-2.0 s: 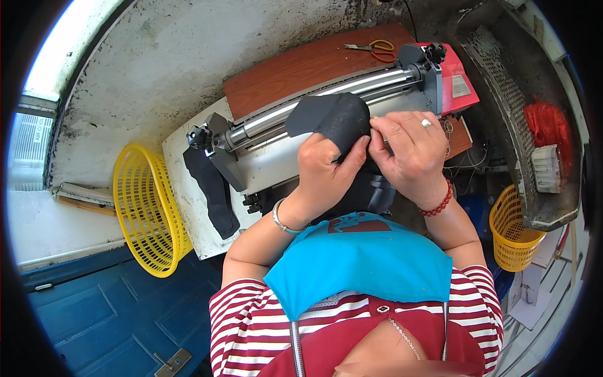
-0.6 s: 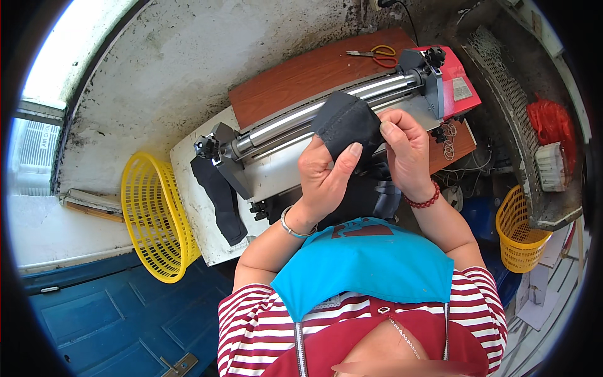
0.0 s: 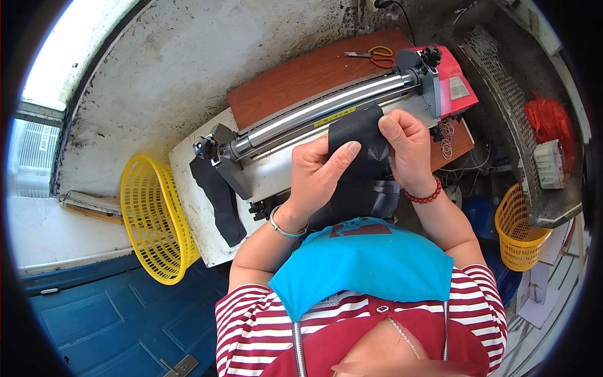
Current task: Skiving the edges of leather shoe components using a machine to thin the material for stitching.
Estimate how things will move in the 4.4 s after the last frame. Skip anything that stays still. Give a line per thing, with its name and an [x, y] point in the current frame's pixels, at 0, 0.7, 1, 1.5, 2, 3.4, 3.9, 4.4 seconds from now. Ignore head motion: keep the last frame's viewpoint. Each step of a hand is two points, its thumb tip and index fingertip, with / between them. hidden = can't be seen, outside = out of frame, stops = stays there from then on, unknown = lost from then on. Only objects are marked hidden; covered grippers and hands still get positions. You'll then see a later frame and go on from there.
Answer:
black leather shoe piece: [360, 141] [366, 160] [365, 169] [356, 178] [353, 173] hidden [242, 90] hidden
left hand: [355, 150]/[363, 143] [357, 156]/[367, 152] [349, 162]/[359, 142] [304, 163]/[311, 148] [321, 102]/[314, 102] unknown
right hand: [389, 120]/[383, 130] [390, 138]/[385, 125] [391, 144]/[377, 134] [375, 165]/[374, 173] [373, 184]/[368, 192] [330, 201]/[326, 188] [325, 200]/[326, 191] [346, 168]/[344, 161]

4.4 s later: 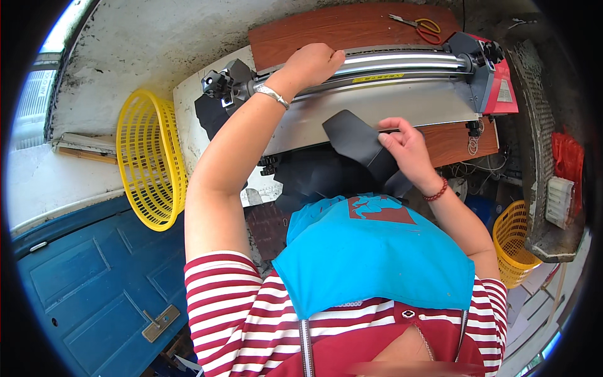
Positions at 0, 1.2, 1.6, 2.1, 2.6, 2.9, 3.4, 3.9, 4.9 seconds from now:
black leather shoe piece: [366, 146] [353, 40] hidden hidden hidden hidden hidden hidden hidden
black leather shoe piece: hidden hidden [366, 123] [379, 105] [357, 45] hidden hidden hidden hidden
black leather shoe piece: hidden hidden hidden hidden hidden hidden [371, 138] [372, 105] hidden
bunch of black leather pieces: hidden hidden [333, 24] [316, 36] [297, 51] [316, 50] [341, 50] hidden hidden
left hand: [340, 54]/[326, 68] outside [323, 28]/[321, 29] [322, 24]/[318, 26] outside outside [340, 54]/[328, 61] [326, 35]/[323, 43] outside
right hand: [378, 138]/[375, 129] [349, 166]/[351, 159] [368, 104]/[369, 100] [353, 147]/[355, 141] [338, 168]/[340, 162] [340, 167]/[341, 161] [383, 128]/[380, 126] [369, 129]/[368, 120] [374, 128]/[373, 121]

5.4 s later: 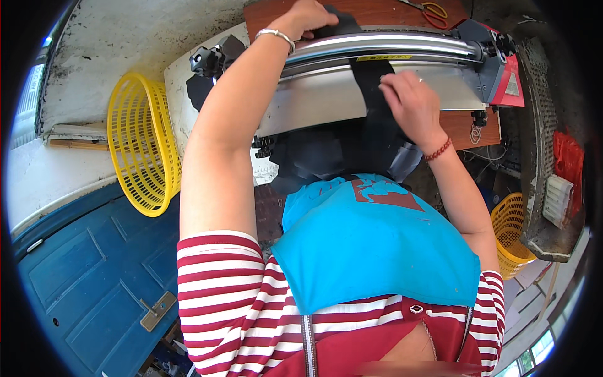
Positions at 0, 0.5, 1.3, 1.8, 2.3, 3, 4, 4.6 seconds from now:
black leather shoe piece: [375, 92] [365, 21] hidden hidden hidden hidden hidden hidden
black leather shoe piece: hidden hidden [375, 103] [371, 76] [323, 17] hidden hidden hidden
black leather shoe piece: hidden hidden hidden hidden hidden hidden [370, 92] [356, 19]
bunch of black leather pieces: hidden [320, 18] [339, 23] [323, 21] [282, 24] [285, 19] [318, 27] [310, 19]
left hand: [333, 22]/[327, 27] outside [343, 33]/[330, 38] outside outside outside [325, 14]/[319, 19] outside
right hand: [380, 94]/[384, 87] [331, 152]/[336, 143] [384, 83]/[389, 79] [334, 148]/[341, 139] [332, 151]/[334, 143] [333, 151]/[336, 149] [382, 102]/[382, 94] [338, 150]/[342, 145]

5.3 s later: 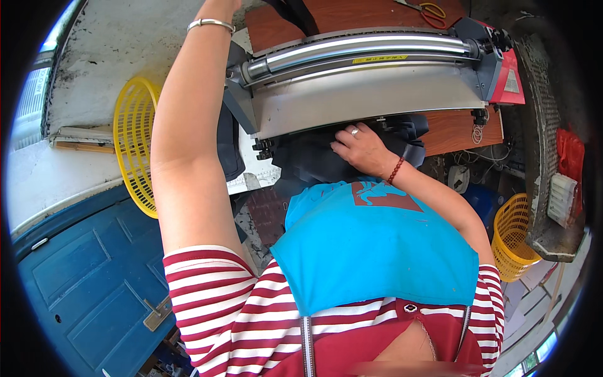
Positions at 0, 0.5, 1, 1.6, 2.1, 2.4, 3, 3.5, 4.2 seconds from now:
black leather shoe piece: hidden [371, 108] [387, 87] [360, 15] hidden hidden hidden hidden hidden
bunch of black leather pieces: [297, 14] [285, 27] [312, 31] [283, 26] [168, 49] [210, 132] [210, 129] [217, 102] [235, 161]
black leather shoe piece: hidden hidden hidden hidden hidden [332, 162] [363, 130] [354, 131] [375, 106]
left hand: outside [325, 31]/[325, 35] [321, 13]/[319, 15] outside [149, 68]/[146, 43] [211, 165]/[212, 155] [206, 124]/[197, 128] [211, 110]/[201, 99] [292, 76]/[299, 56]
right hand: [338, 151]/[336, 144] [375, 88]/[374, 82] [398, 84]/[401, 79] [337, 147]/[339, 135] [339, 150]/[337, 146] [354, 153]/[353, 146] [385, 127]/[381, 119] [378, 132]/[374, 124] [390, 93]/[384, 90]

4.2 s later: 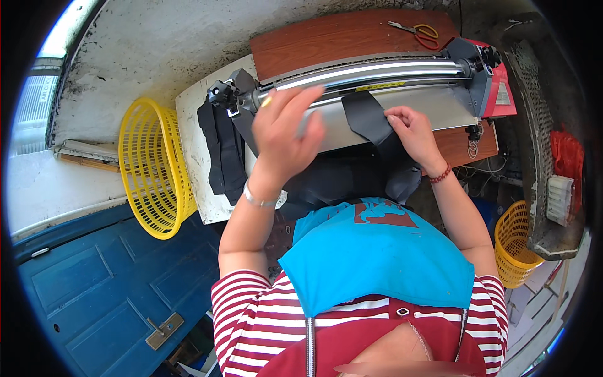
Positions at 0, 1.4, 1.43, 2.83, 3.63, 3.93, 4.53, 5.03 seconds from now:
black leather shoe piece: hidden hidden hidden [365, 129] [358, 53] [328, 49] hidden hidden
black leather shoe piece: hidden hidden hidden hidden hidden hidden [363, 132] [349, 110]
bunch of black leather pieces: hidden hidden hidden [274, 35] [316, 58] [279, 55] [326, 52] [318, 53]
left hand: [301, 106]/[306, 87] [301, 19]/[298, 24] [324, 39]/[316, 44] [325, 58]/[315, 57] outside outside [332, 64]/[325, 71] outside
right hand: [388, 117]/[383, 115] [374, 124]/[374, 119] [375, 118]/[376, 113] [364, 102]/[365, 98] [341, 178]/[345, 168] [341, 178]/[346, 173] [366, 107]/[373, 103] [342, 175]/[345, 165]

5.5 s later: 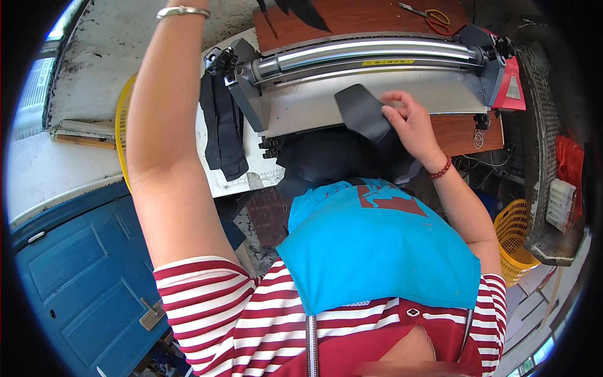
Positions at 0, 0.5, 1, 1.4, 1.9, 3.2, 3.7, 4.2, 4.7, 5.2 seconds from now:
black leather shoe piece: [369, 121] [381, 103] [368, 28] hidden hidden hidden hidden hidden hidden hidden
black leather shoe piece: hidden hidden hidden [346, 133] [378, 93] hidden hidden hidden hidden hidden
black leather shoe piece: hidden hidden hidden hidden hidden hidden [375, 106] [382, 93] [364, 25] hidden
black leather shoe piece: hidden hidden hidden hidden hidden hidden hidden hidden [328, 160] [377, 112]
bunch of black leather pieces: [273, 11] [338, 29] [322, 27] [266, 13] [292, 21] [256, 16] [344, 31] [317, 29] [304, 30] [294, 27]
right hand: [383, 110]/[383, 109] [390, 83]/[395, 78] [341, 157]/[343, 144] [362, 132]/[366, 125] [388, 82]/[395, 79] [351, 152]/[356, 147] [380, 90]/[384, 99] [358, 143]/[365, 137] [346, 148]/[345, 144] [377, 83]/[382, 92]

